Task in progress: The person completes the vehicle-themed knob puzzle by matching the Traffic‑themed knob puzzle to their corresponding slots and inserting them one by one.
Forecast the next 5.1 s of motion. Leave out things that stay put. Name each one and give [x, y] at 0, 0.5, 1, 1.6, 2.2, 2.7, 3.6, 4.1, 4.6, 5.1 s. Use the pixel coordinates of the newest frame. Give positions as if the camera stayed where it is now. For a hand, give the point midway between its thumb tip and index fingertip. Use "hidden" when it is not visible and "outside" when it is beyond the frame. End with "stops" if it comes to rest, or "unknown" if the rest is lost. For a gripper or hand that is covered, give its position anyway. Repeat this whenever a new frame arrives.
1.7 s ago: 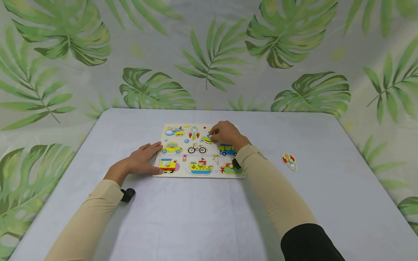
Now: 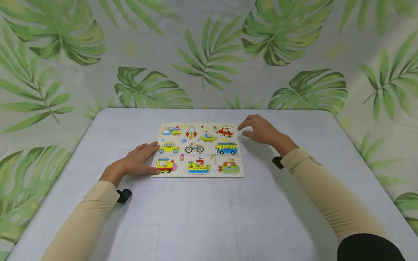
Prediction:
red-finned rocket puzzle piece: [287, 159] [287, 159] [287, 159] [280, 158] [280, 158] [275, 151] [220, 131] [205, 132] [196, 130] [192, 135]
right hand: [244, 133] [287, 153] [289, 160] [281, 157] [281, 157] [276, 149] [220, 129] [206, 130] [199, 130] [195, 133]

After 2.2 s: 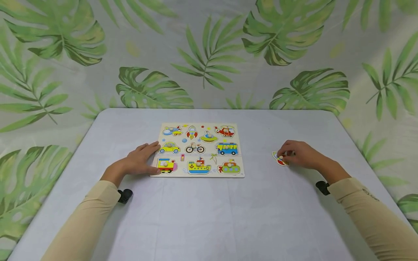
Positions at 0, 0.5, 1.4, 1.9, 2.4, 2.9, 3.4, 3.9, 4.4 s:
red-finned rocket puzzle piece: [281, 158] [277, 151] [221, 131] [205, 132] [196, 130] [192, 135] stops
right hand: [282, 158] [277, 150] [221, 129] [207, 130] [199, 130] [195, 133] [194, 132] [193, 133] [221, 125]

